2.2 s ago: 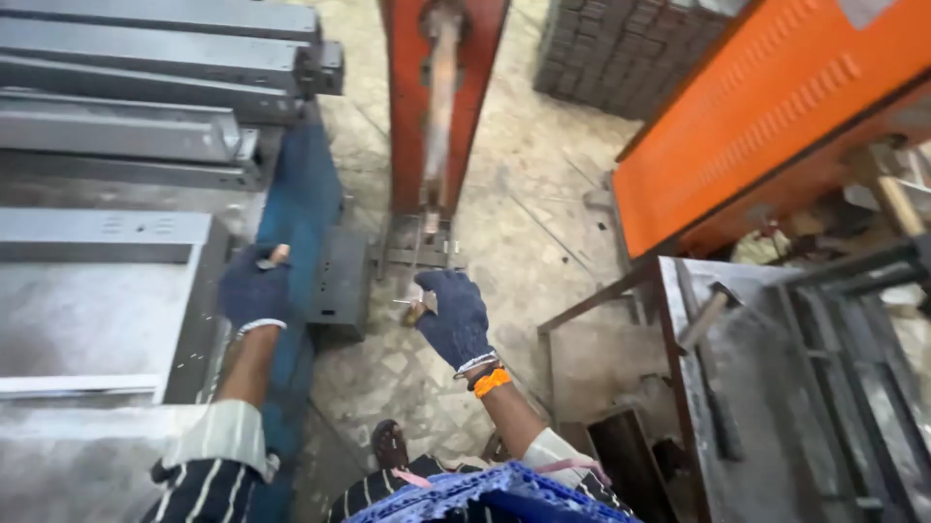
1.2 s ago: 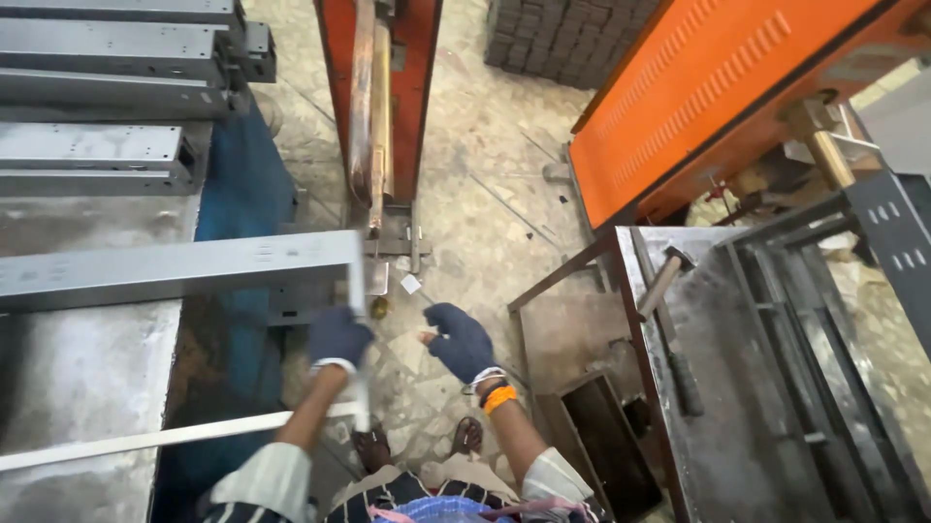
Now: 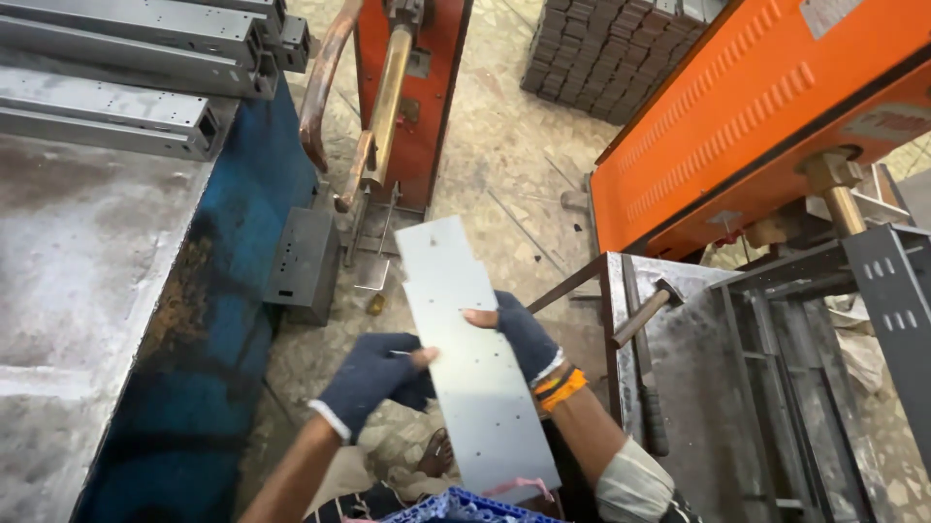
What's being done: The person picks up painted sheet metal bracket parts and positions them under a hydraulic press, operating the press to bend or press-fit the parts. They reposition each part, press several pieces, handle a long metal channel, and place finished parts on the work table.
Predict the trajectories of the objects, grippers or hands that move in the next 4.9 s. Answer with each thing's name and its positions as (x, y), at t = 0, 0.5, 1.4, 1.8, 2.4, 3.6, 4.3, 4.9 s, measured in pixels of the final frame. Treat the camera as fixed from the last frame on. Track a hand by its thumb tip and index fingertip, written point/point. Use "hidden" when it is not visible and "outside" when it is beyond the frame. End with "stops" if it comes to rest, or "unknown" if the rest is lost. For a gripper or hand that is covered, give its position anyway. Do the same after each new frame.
grey sheet metal frame: (468, 356) (371, 320) (349, 278) (322, 261) (314, 257) (314, 264) (319, 256) (351, 267)
small flat metal strip: (402, 353) (259, 261) (307, 202) (272, 208) hidden hidden (308, 189) (308, 193)
left hand: (432, 352)/(435, 359) (286, 253)/(287, 246) (348, 256)/(335, 189) (282, 222)/(284, 151) (298, 197)/(317, 179) (338, 218)/(332, 184) (321, 196)/(333, 178) (325, 192)/(324, 180)
right hand: (470, 314)/(452, 306) (403, 259)/(382, 264) (333, 298)/(399, 224) (347, 298)/(392, 214) (337, 300)/(382, 209) (333, 299)/(388, 216) (345, 291)/(384, 202) (356, 286)/(385, 200)

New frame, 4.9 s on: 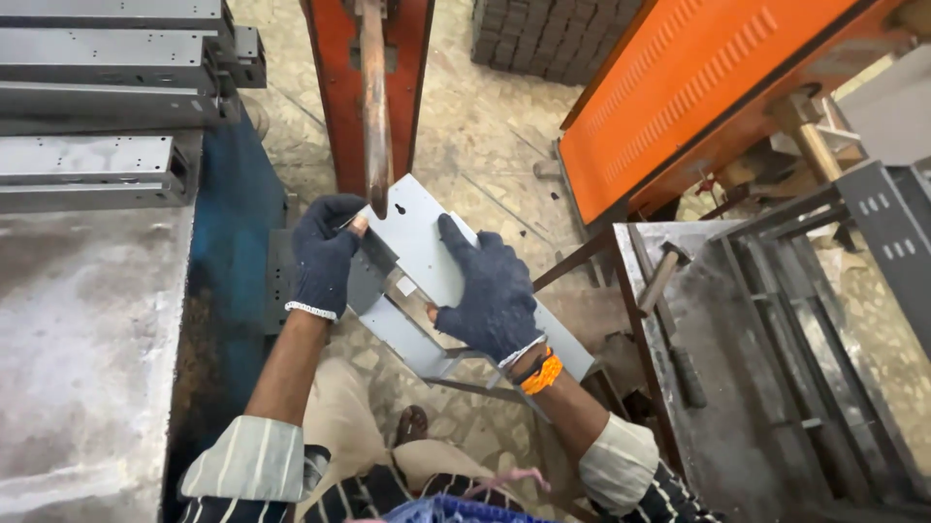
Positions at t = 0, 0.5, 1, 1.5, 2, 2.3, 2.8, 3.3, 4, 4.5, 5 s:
grey sheet metal frame: (448, 298) (453, 304) (451, 298) (449, 300) (457, 304) (460, 304) (458, 309) (462, 297) (461, 288) (476, 281) (493, 277)
left hand: (364, 218)/(359, 205) (365, 218)/(360, 208) (369, 226)/(366, 211) (406, 268)/(363, 204) (389, 244)/(369, 213) (398, 247)/(371, 212) (405, 240)/(370, 211) (413, 245)/(370, 211) (394, 221)/(361, 202) (422, 261)/(378, 224) (438, 265)/(382, 231)
right hand: (432, 311)/(446, 219) (424, 313)/(453, 222) (415, 317)/(452, 219) (420, 317)/(454, 213) (409, 296)/(428, 204) (411, 293)/(426, 203) (407, 294)/(426, 204) (409, 292)/(426, 203) (403, 286)/(419, 197) (427, 282)/(436, 201) (445, 287)/(437, 207)

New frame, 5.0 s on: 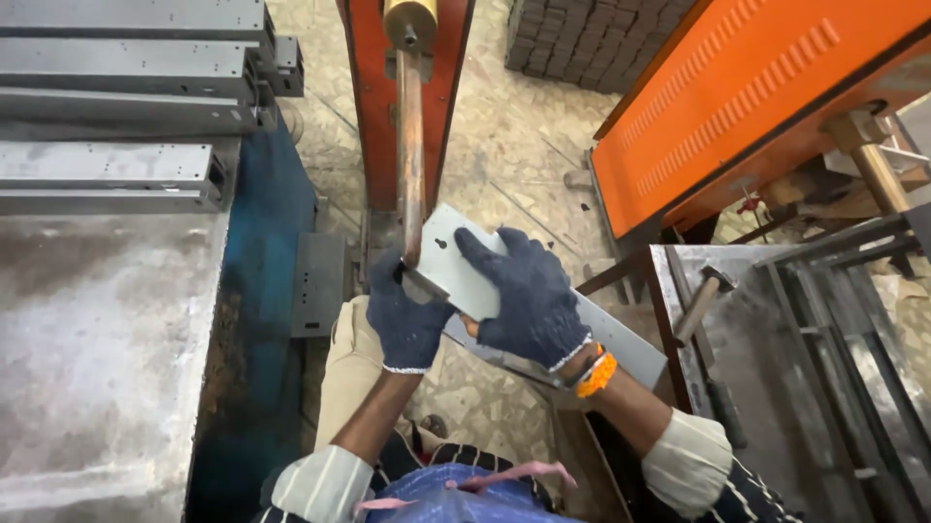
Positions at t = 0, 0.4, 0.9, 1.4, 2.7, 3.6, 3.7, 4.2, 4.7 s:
grey sheet metal frame: (516, 308) (513, 309) (492, 349) (465, 393) (563, 454) (360, 364) (369, 375) (406, 420) (421, 448)
small flat metal strip: hidden hidden hidden hidden (420, 332) (559, 405) (549, 404) (507, 398) (262, 321)
left hand: (459, 289)/(403, 252) (454, 289)/(402, 250) (442, 295)/(401, 243) (428, 320)/(394, 260) (404, 348)/(406, 363) (527, 425)/(531, 408) (512, 423)/(517, 406) (488, 428)/(491, 404) (240, 349)/(256, 345)
right hand: (465, 317)/(460, 234) (462, 323)/(460, 238) (444, 340)/(462, 245) (427, 359)/(459, 264) outside/(646, 408) (479, 432)/(497, 422) (492, 417)/(499, 409) (455, 443)/(465, 421) (465, 448)/(501, 452)

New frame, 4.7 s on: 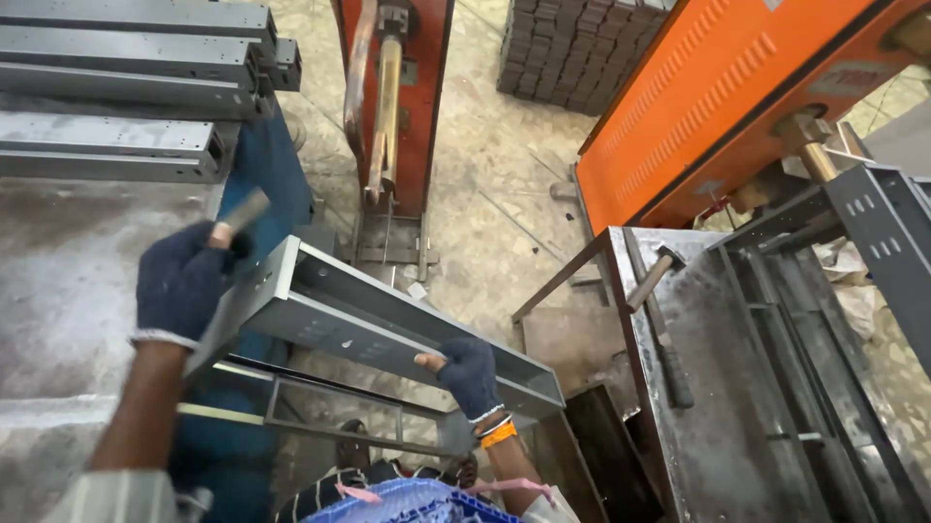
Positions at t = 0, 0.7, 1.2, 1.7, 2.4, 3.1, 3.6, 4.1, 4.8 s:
grey sheet metal frame: (378, 356) (303, 391) (306, 350) (287, 278) (318, 248) (308, 252) (309, 258) (307, 260) (323, 253)
small flat metal strip: (243, 214) (342, 278) (304, 247) (298, 172) (311, 142) (323, 176) (338, 195) (337, 200) (426, 173)
left hand: (223, 230)/(237, 236) (320, 288)/(329, 300) (285, 258)/(298, 270) (278, 185)/(273, 208) (286, 147)/(297, 151) (311, 198)/(321, 191) (325, 208)/(332, 193) (319, 213)/(333, 193) (350, 195)/(325, 156)
right hand: (417, 357)/(450, 368) (422, 387)/(434, 358) (400, 300)/(407, 272) (361, 260)/(402, 172) (364, 223)/(401, 158) (365, 209)/(395, 194) (343, 198)/(360, 199) (348, 198)/(350, 199) (436, 181)/(434, 175)

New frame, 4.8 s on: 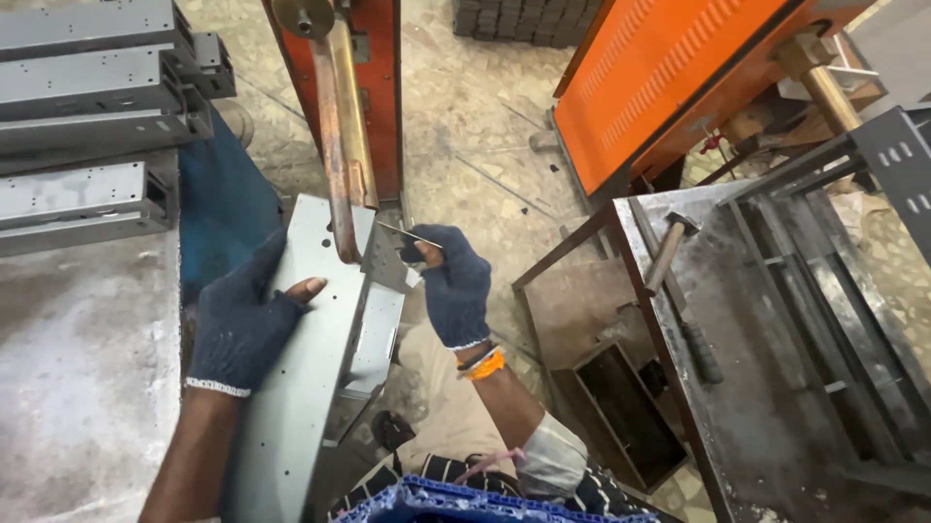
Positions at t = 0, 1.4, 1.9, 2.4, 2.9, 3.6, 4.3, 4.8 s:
small flat metal strip: (409, 234) (385, 227) (385, 237) (382, 248) (383, 247) (388, 242) stops
left hand: (321, 284)/(277, 236) (322, 270)/(290, 234) (317, 269)/(292, 236) (313, 275)/(295, 242) (316, 278)/(298, 241) (321, 285)/(293, 250) (320, 286)/(295, 248) (321, 280)/(299, 246)
right hand: (423, 242)/(419, 233) (361, 276)/(367, 202) (348, 276)/(369, 211) (346, 286)/(377, 223) (349, 286)/(373, 223) (378, 241)/(367, 225) stops

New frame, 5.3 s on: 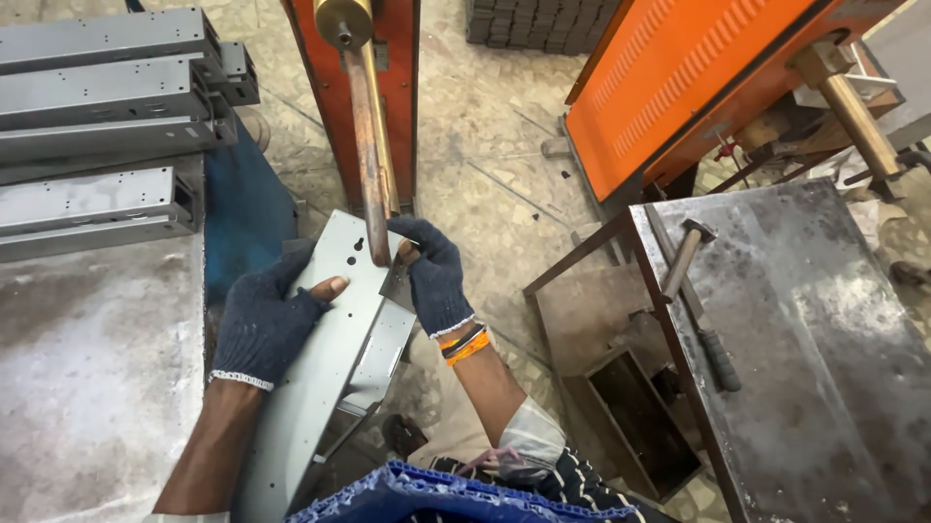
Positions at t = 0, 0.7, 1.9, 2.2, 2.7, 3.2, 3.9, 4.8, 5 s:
grey sheet metal frame: (317, 363) (319, 359) (327, 357) (328, 353) (280, 341) (281, 350) (315, 412) (426, 466) (444, 429)
small flat metal strip: (409, 244) hidden hidden hidden hidden hidden (442, 315) (504, 334) (530, 319)
left hand: (339, 284)/(318, 255) (342, 279)/(319, 245) (346, 264)/(334, 239) (354, 263)/(339, 235) (326, 253)/(308, 247) (328, 258)/(309, 253) (311, 275)/(315, 307) (502, 355)/(492, 335) (547, 335)/(527, 338)
right hand: (396, 246)/(388, 227) (370, 303)/(397, 227) (373, 280)/(410, 220) (379, 279)/(416, 223) (378, 312)/(404, 252) (408, 319)/(406, 255) (449, 299)/(447, 284) (581, 329)/(559, 305) (611, 405)/(593, 374)

